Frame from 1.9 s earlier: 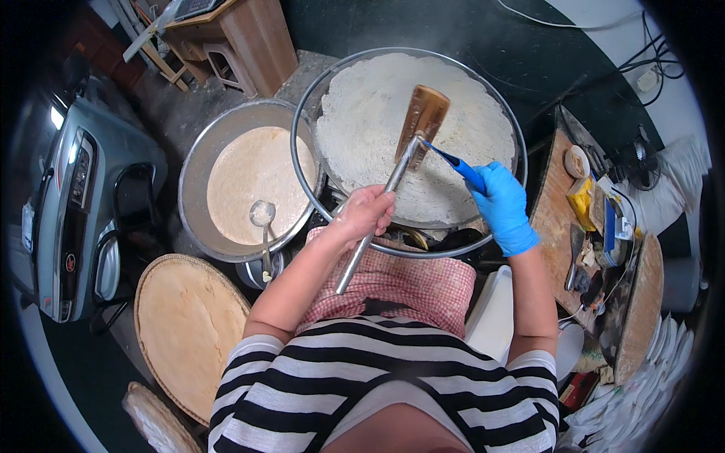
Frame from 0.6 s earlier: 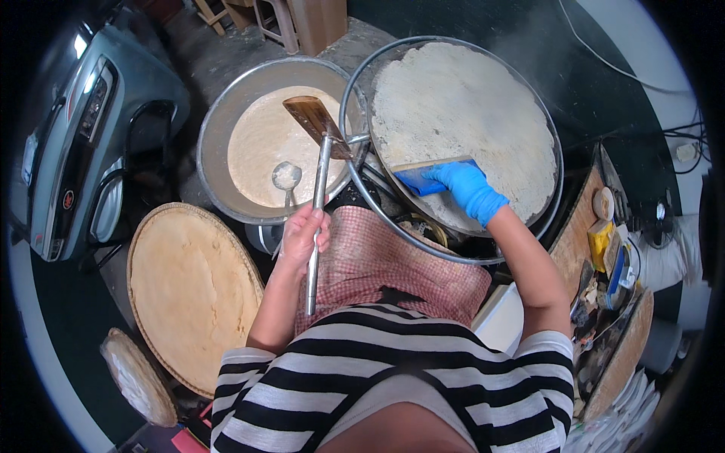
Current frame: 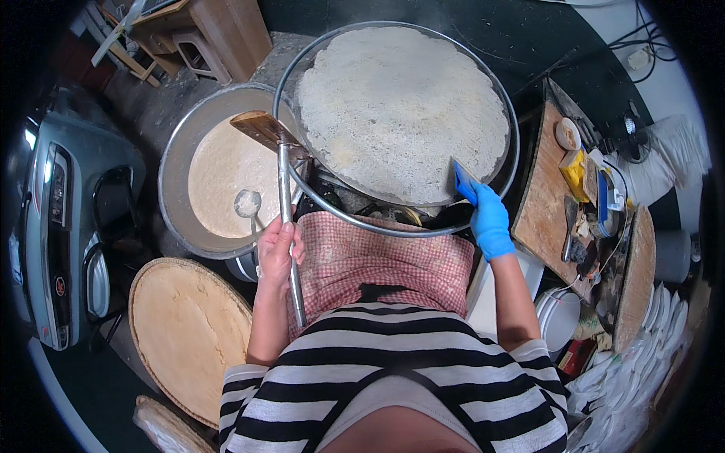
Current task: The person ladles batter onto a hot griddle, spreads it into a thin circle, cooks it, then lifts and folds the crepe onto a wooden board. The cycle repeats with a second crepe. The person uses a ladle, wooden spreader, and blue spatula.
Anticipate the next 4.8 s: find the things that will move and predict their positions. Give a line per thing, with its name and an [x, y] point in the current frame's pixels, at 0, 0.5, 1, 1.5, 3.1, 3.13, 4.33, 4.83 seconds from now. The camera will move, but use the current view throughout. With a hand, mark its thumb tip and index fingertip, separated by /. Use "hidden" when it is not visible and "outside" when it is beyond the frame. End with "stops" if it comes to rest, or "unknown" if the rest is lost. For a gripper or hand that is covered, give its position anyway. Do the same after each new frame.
wooden spreader with metal handle: [283, 159] [284, 163] [264, 163] [270, 160] [303, 149] [305, 150] [288, 153] [271, 167]
blue scraper spatula: [463, 181] [449, 186] [359, 148] [394, 185] [463, 198] [459, 203] [415, 218] [392, 173]
left hand: [290, 223]/[295, 209] [293, 227]/[298, 210] [282, 229]/[288, 213] [281, 225]/[286, 208] [303, 219]/[308, 202] [304, 218]/[310, 202] [294, 222]/[299, 205] [285, 231]/[289, 214]
right hand: [470, 200]/[467, 187] [455, 211]/[445, 195] [380, 166]/[372, 155] [421, 196]/[402, 181] [463, 205]/[457, 189] [458, 211]/[452, 194] [410, 231]/[403, 209] [389, 182]/[377, 171]

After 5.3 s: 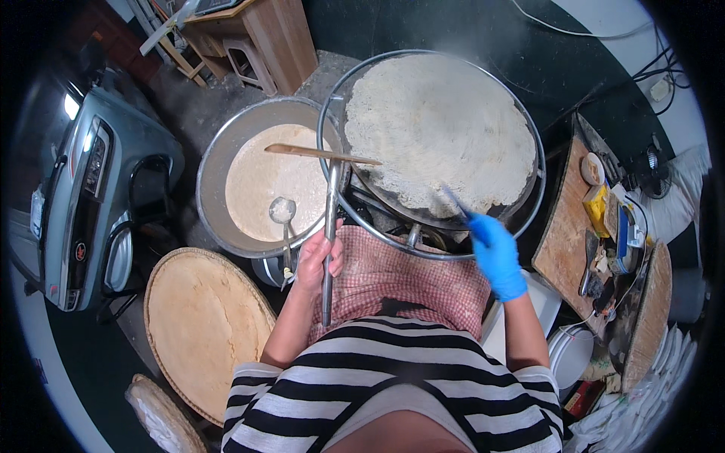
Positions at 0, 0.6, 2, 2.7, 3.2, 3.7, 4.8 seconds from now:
wooden spreader with metal handle: [334, 176] [460, 146] [524, 313] stops
blue scraper spatula: [460, 206] [443, 257] [509, 329] [468, 243] [428, 233] [404, 235] [370, 203]
left hand: [326, 238]/[340, 221] [455, 233]/[460, 219] [338, 192]/[344, 196] [395, 240]/[398, 245] [349, 232]/[354, 237] [353, 232]/[356, 240] [381, 229]/[383, 234]
right hand: [473, 236]/[473, 216] [470, 258]/[456, 245] [516, 335]/[507, 326] [476, 263]/[472, 249] [439, 255]/[434, 240] [429, 249]/[421, 233] [392, 222]/[384, 206]

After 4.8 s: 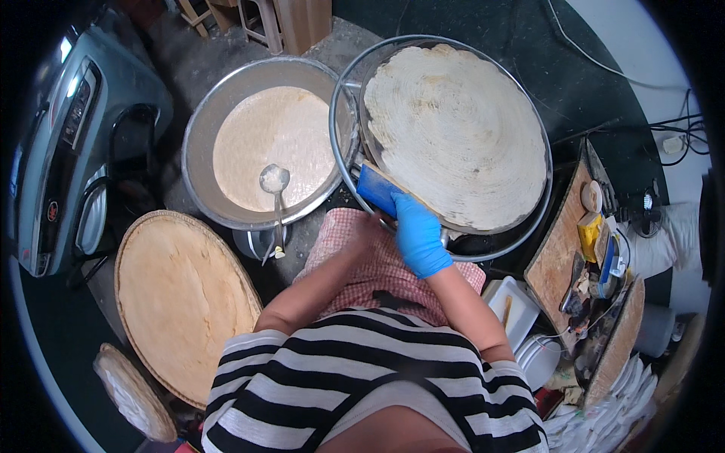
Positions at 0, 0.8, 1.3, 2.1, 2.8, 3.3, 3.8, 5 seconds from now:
blue scraper spatula: [383, 190] [375, 154] [369, 130] [365, 111] [383, 97] [415, 90] [410, 111] hidden
large thin crepe: [455, 136] [459, 128] [459, 124] [464, 123] [476, 124] [490, 125] [475, 113] [469, 120]
left hand: [380, 215]/[380, 220] [398, 229]/[400, 234] [383, 210]/[389, 222] [370, 187]/[374, 195] [374, 207]/[380, 215] [373, 205]/[377, 213] [386, 246]/[391, 255] [361, 238]/[366, 241]
right hand: [403, 215]/[397, 195] [399, 177]/[394, 163] [391, 149]/[388, 143] [385, 127]/[385, 124] [401, 114]/[400, 114] [431, 99]/[431, 101] [428, 126]/[427, 123] [464, 132]/[470, 126]

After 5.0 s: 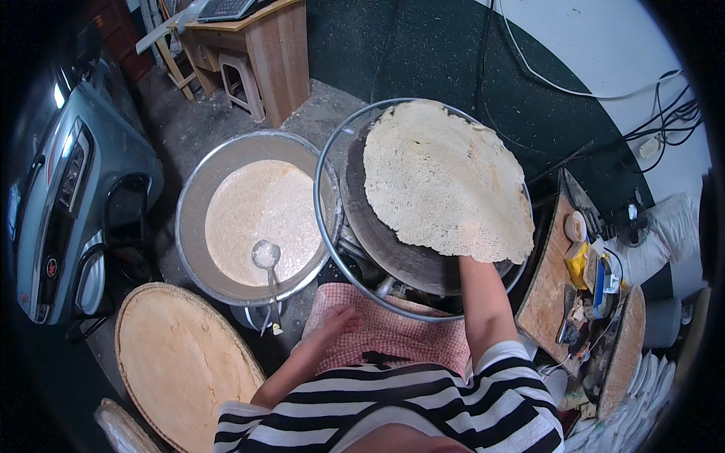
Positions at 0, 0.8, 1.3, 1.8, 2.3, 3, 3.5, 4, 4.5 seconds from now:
blue scraper spatula: hidden [454, 296] [519, 303] [517, 247] [484, 223] [470, 213] [468, 241] [413, 277] [353, 149]
large thin crepe: [446, 181] [446, 203] [457, 262] [259, 307] [193, 394] [197, 384] [188, 368] stops
left hand: [353, 309]/[358, 310] [432, 267]/[431, 263] [498, 223]/[487, 205] [196, 344]/[183, 328] [237, 422]/[239, 423] [262, 407]/[267, 403] [240, 394]/[234, 398] [231, 384]/[220, 393] [242, 340]/[225, 339]
right hand: [442, 196]/[447, 188] [465, 322]/[467, 301] [499, 298]/[508, 277] [472, 241]/[480, 212] [460, 238]/[468, 208] [469, 238]/[475, 213] [467, 264]/[467, 239] [438, 293]/[431, 278] [376, 155]/[374, 155]

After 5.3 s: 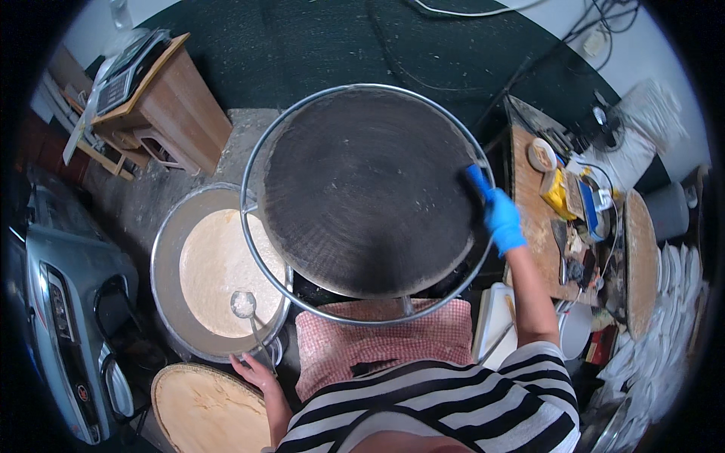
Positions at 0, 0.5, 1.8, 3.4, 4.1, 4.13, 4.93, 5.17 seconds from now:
blue scraper spatula: [479, 182] [305, 218] [541, 249] stops
small tan oiling cloth: [542, 155] [542, 155] [542, 155] [423, 268] [262, 218] [260, 212] [427, 109] [321, 159]
left hand: [244, 354]/[230, 354] [266, 349]/[248, 347] [277, 335]/[259, 330] [363, 313]/[369, 314] [308, 316]/[319, 315] stops
right hand: [489, 201]/[485, 197] [309, 230]/[310, 227] [542, 177]/[547, 174] [424, 280]/[422, 258] [273, 225]/[264, 214] [268, 215]/[260, 204] [424, 107]/[437, 111] [330, 164]/[336, 162]

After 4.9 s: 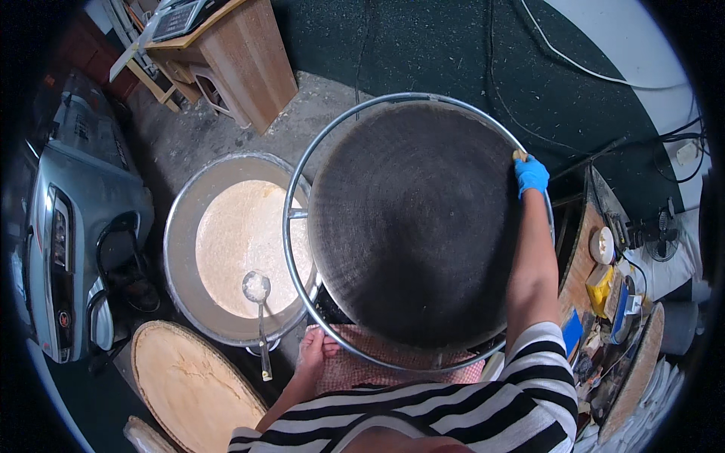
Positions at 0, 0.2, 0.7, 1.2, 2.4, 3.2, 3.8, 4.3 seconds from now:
small tan oiling cloth: [519, 156] [396, 174] [537, 232] [497, 283] [510, 147] [492, 176] [591, 245] [603, 241]
left hand: [320, 328]/[332, 330] [320, 324]/[331, 329] [317, 320]/[324, 324] [314, 321]/[321, 324] [317, 327]/[324, 331] [317, 323]/[323, 328] [310, 322]/[317, 323] [276, 321]/[267, 319]
right hand: [515, 152]/[526, 160] [403, 183]/[410, 182] [523, 224]/[532, 227] [486, 293]/[495, 281] [509, 146]/[520, 153] [487, 178]/[498, 178] [583, 244]/[590, 245] [602, 241]/[610, 240]

